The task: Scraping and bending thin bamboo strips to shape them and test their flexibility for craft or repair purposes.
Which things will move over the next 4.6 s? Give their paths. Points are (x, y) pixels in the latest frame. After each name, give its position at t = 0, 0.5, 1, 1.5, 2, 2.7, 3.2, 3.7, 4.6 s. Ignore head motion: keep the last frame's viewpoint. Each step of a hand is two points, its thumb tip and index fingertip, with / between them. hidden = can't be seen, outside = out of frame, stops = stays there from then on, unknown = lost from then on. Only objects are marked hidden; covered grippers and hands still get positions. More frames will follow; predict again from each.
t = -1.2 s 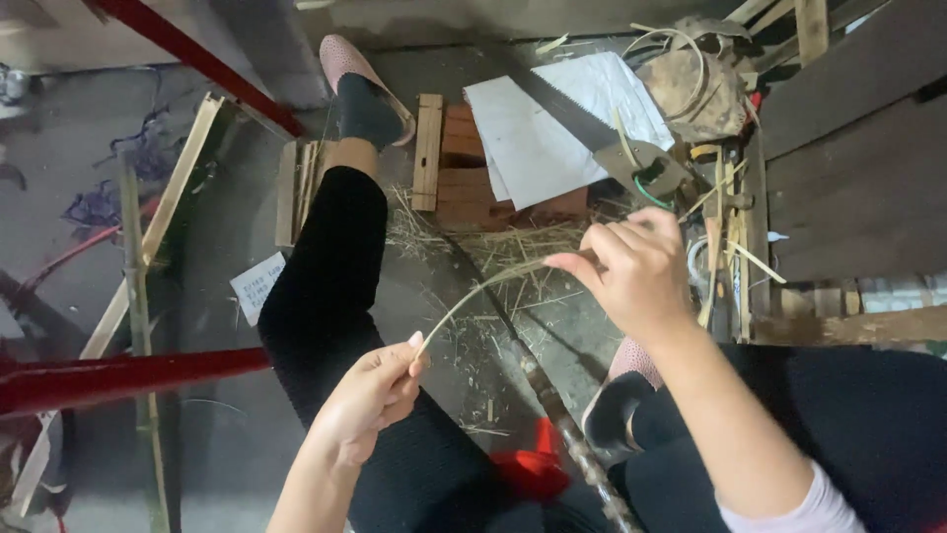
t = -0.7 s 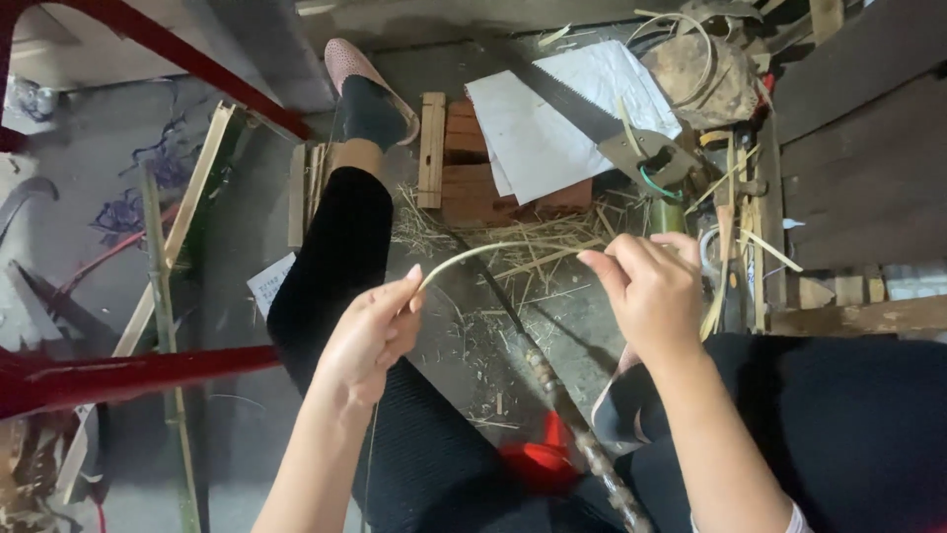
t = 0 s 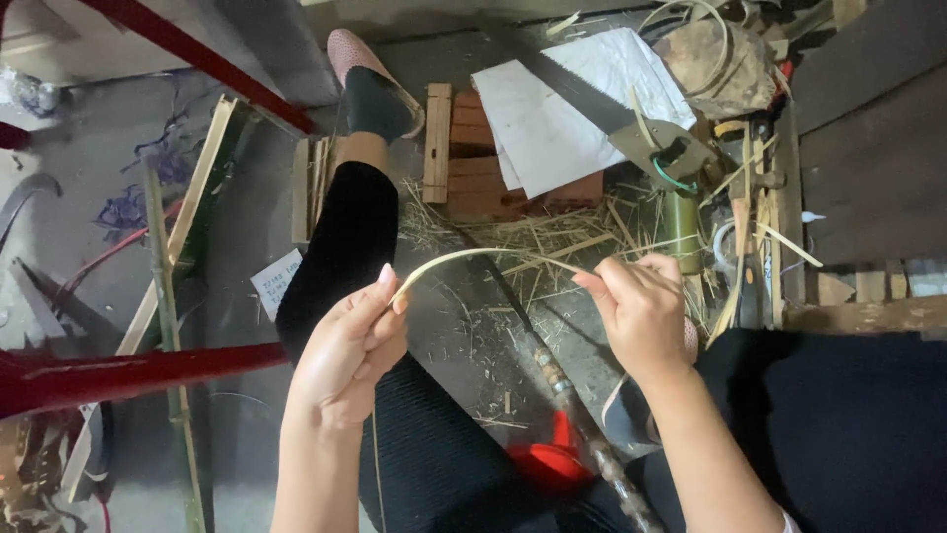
thin bamboo strip: (473, 252) (470, 257) (471, 255) (474, 254) (507, 253) (538, 285) (530, 300) stops
left hand: (393, 267)/(405, 311) (386, 276)/(398, 316) (387, 277)/(400, 313) (387, 275)/(402, 310) (430, 293)/(437, 332) (483, 346)/(486, 385) (479, 355)/(480, 392) (470, 347)/(473, 386) (469, 348)/(472, 383)
right hand: (574, 278)/(601, 288) (571, 283)/(594, 295) (569, 281)/(593, 293) (570, 280)/(594, 292) (598, 260)/(618, 272) (616, 257)/(633, 269) (606, 264)/(616, 266) (605, 269)/(618, 269) (605, 271)/(606, 280)

